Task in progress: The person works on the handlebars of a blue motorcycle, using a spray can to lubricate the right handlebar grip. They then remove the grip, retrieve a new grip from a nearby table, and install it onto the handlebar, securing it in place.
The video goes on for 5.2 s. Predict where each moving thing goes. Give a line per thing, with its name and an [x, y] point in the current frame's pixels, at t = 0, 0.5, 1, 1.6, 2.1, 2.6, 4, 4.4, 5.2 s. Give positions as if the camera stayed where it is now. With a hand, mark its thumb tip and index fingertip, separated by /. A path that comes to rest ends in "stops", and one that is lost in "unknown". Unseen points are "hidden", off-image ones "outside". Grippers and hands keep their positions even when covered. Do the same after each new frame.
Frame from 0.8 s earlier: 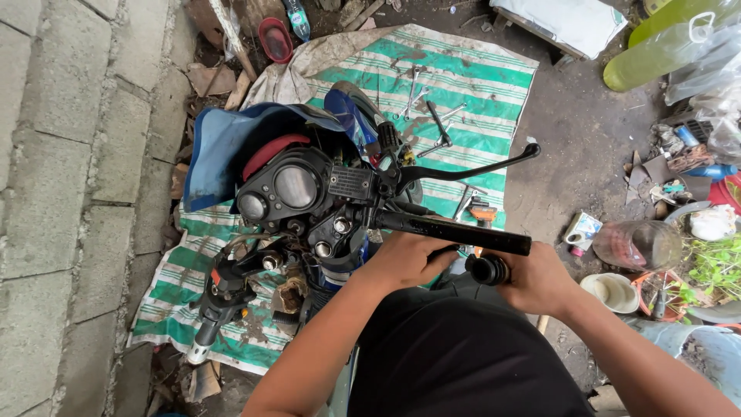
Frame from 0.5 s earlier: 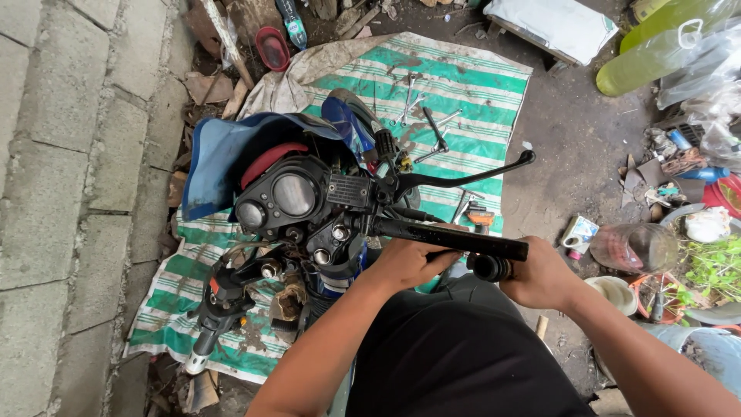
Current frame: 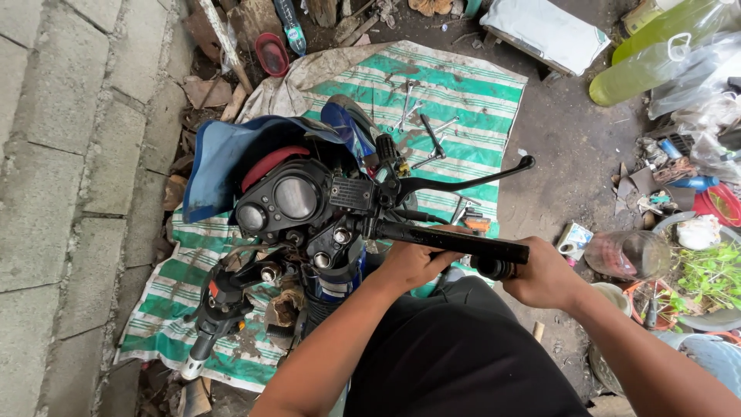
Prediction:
black throttle grip with metal ring: [494, 266] [497, 263] [495, 261] [497, 257] [499, 256] [501, 256] [498, 252] [494, 253] [556, 268]
left hand: [460, 252]/[469, 234] [463, 244]/[468, 235] [458, 242]/[462, 232] [459, 239]/[461, 232] [462, 242]/[466, 236] [461, 247]/[466, 236] [464, 235]/[456, 251] [460, 237]/[457, 249] [447, 254]/[454, 250]
right hand: [503, 277]/[520, 275] [505, 275]/[503, 269] [504, 270]/[490, 265] [511, 268]/[493, 256] [521, 266]/[499, 247] [525, 263]/[504, 248] [505, 261]/[486, 250] [500, 263]/[482, 252] [570, 288]/[547, 262]

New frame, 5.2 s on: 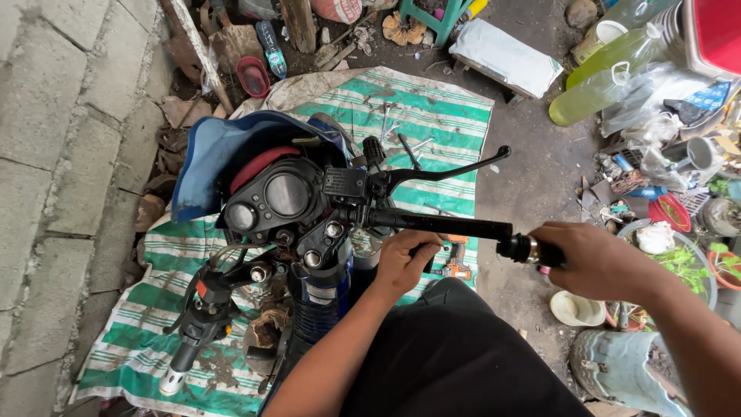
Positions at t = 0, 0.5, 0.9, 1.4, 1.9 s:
black throttle grip with metal ring: [537, 251] [551, 239] [541, 234] [522, 227] [588, 250]
right hand: [552, 269]/[529, 247] [565, 260]/[569, 254] [562, 253]/[558, 247] [545, 246]/[528, 241] [615, 269]/[578, 246]

